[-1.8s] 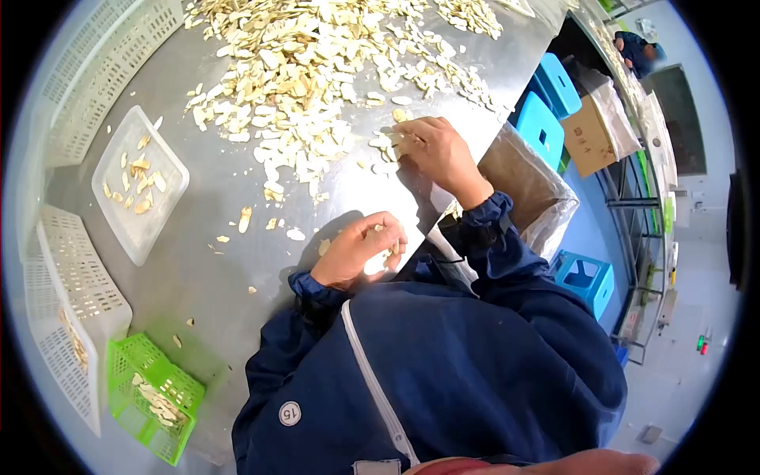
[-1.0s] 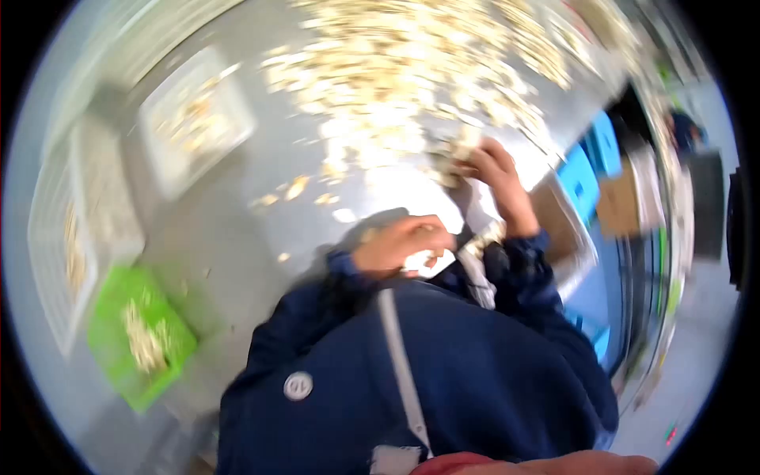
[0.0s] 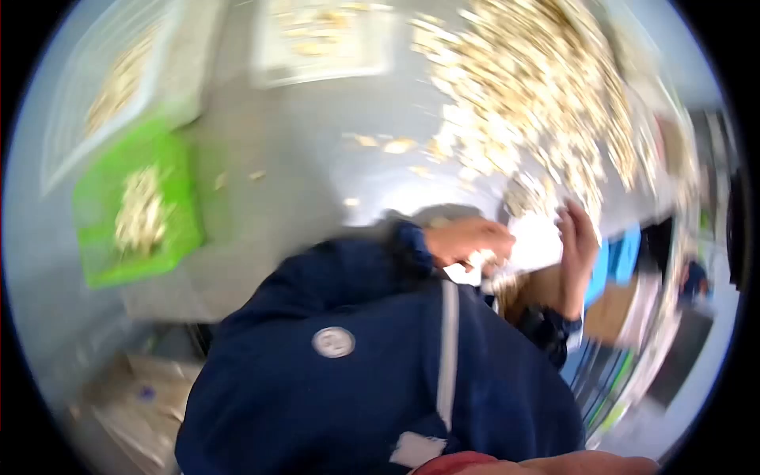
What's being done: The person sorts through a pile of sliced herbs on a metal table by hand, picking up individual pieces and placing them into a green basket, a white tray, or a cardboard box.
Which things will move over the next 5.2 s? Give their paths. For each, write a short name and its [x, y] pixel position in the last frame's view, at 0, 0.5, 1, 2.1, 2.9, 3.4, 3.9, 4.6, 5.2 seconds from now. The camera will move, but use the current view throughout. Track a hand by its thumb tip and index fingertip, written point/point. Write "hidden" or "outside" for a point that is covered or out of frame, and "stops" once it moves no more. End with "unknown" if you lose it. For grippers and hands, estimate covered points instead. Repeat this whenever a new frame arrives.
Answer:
handful of pale herb slices: [480, 259] [491, 258] [491, 256] [488, 242] [488, 237] [490, 244] [489, 245] [491, 261] [493, 249]
left hand: [509, 244]/[504, 256] [514, 236]/[505, 258] [515, 235]/[505, 258] [502, 205]/[506, 237] [499, 198]/[508, 229] [507, 217]/[507, 243] [508, 215]/[508, 242] [514, 243]/[506, 271] [512, 225]/[507, 254]
right hand: [564, 219]/[566, 204] [522, 217]/[525, 209] [532, 238]/[534, 225] [534, 217]/[538, 214] [526, 226]/[530, 214] [538, 215]/[540, 203] [540, 194]/[540, 182] [495, 170]/[491, 150] [532, 186]/[531, 170]

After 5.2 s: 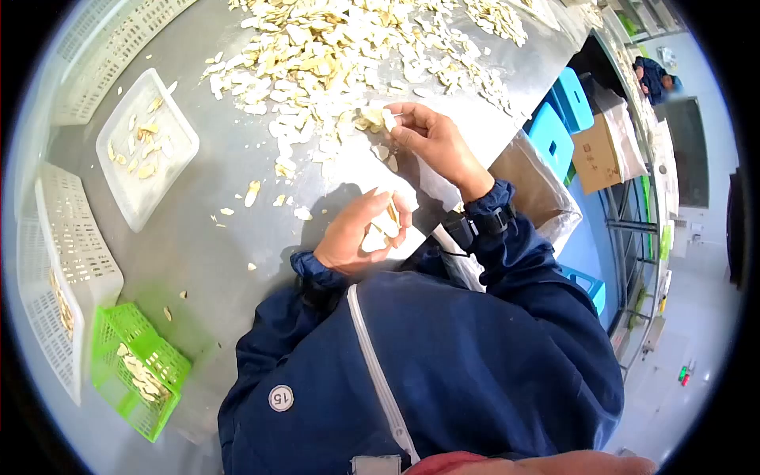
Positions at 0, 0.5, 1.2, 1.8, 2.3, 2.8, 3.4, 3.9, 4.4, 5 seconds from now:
handful of pale herb slices: [382, 227] [370, 210] [373, 218] [394, 247] [394, 248] [395, 247] [395, 259] [392, 233] [377, 222] [376, 223]
left hand: [385, 191]/[402, 220] [357, 173]/[384, 187] [365, 178]/[389, 198] [408, 208]/[424, 236] [409, 212]/[422, 240] [409, 213]/[421, 240] [412, 238]/[423, 259] [398, 203]/[420, 198] [375, 184]/[398, 192] [376, 188]/[395, 193]
right hand: [394, 130]/[387, 112] [392, 162]/[380, 140] [398, 123]/[391, 107] [387, 187]/[382, 168] [411, 160]/[409, 144] [404, 151]/[402, 144] [301, 127]/[280, 104] [435, 142]/[431, 129] [404, 138]/[400, 130] [428, 115]/[422, 105]

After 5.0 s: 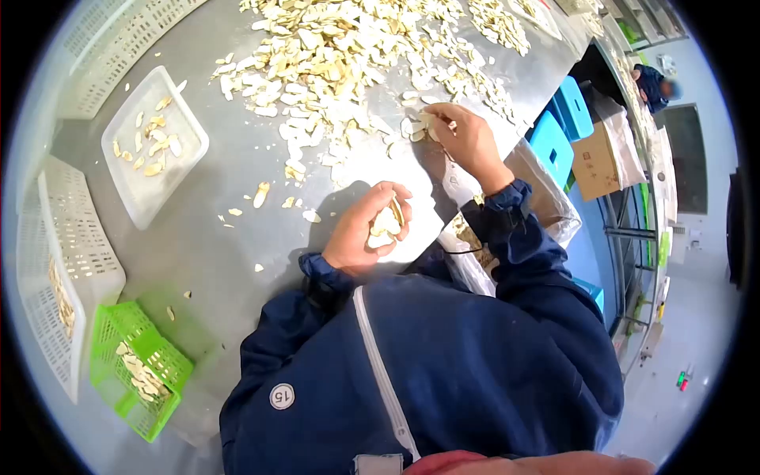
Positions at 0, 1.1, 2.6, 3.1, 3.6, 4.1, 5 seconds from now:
left hand: [386, 191]/[404, 197] [385, 190]/[404, 196] [374, 179]/[400, 189] stops
right hand: [435, 122]/[430, 113] [405, 135]/[408, 130] [442, 150]/[436, 139] [434, 127]/[431, 113] [440, 141]/[433, 124] [402, 171]/[397, 153] [419, 152]/[415, 143]

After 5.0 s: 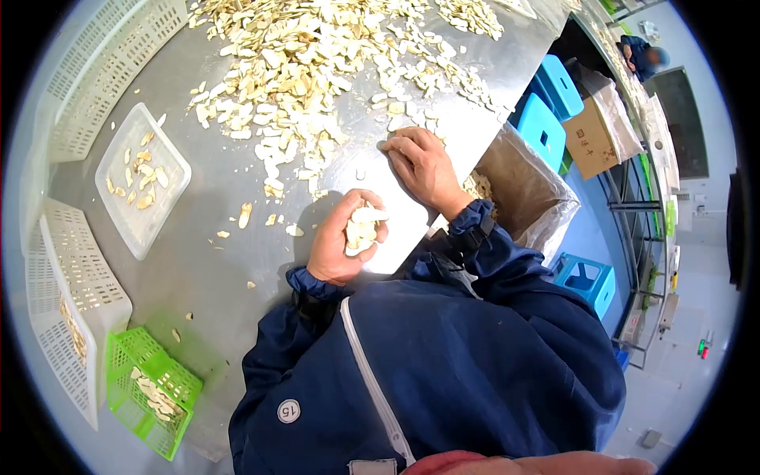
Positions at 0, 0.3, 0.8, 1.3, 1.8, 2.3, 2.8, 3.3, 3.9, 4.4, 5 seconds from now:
cluster of small herb slices: [465, 81] [465, 81] [465, 81] [465, 81] [465, 81] [465, 81] [465, 102] [435, 101] hidden hidden hidden
left hand: [350, 192]/[372, 205] [351, 193]/[374, 205] [352, 196]/[373, 204] [369, 218]/[380, 206] [358, 196]/[384, 208] stops
right hand: [392, 154]/[388, 145] [392, 154]/[388, 147] [434, 80]/[434, 73] [421, 76]/[420, 71] [220, 93]/[204, 73] [398, 148]/[389, 135] [499, 104]/[506, 93] [421, 111]/[422, 88] [474, 138]/[474, 123] [394, 105]/[391, 97] [383, 113]/[379, 104]

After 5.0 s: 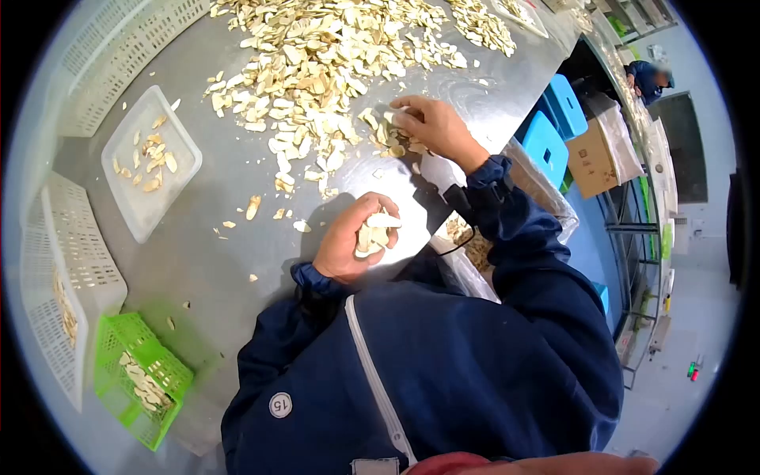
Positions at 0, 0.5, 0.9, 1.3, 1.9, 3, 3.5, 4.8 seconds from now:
right hand: [398, 119]/[394, 110] [397, 149]/[395, 138] [394, 170]/[388, 158] [434, 145]/[435, 138] [417, 186]/[419, 174] [415, 178]/[418, 168] [395, 239]/[393, 217] [342, 193]/[318, 171]

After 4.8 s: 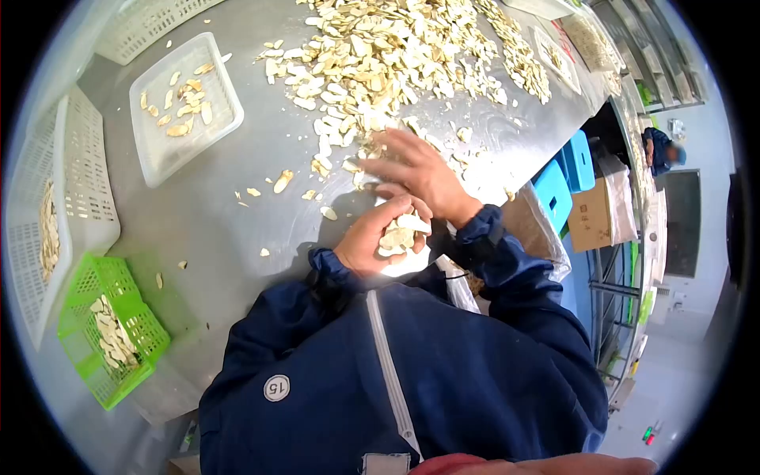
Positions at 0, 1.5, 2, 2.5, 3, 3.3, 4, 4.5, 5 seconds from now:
handful of pale herb slices: [401, 234] [396, 224] [390, 217] [385, 217] [252, 155] hidden hidden hidden hidden
left hand: [405, 196]/[426, 219] [395, 188]/[417, 205] [382, 183]/[408, 192] [380, 186]/[404, 192] [210, 144]/[231, 121] [22, 238]/[47, 164] [364, 184]/[383, 185] [401, 206]/[416, 209] [411, 215]/[425, 220]
right hand: [380, 190]/[364, 162] [406, 138]/[402, 122] [373, 125]/[369, 114] [372, 141]/[365, 127] [431, 167]/[428, 154] [438, 182]/[433, 168] [375, 218]/[371, 184] [389, 138]/[387, 112] [408, 128]/[403, 116]

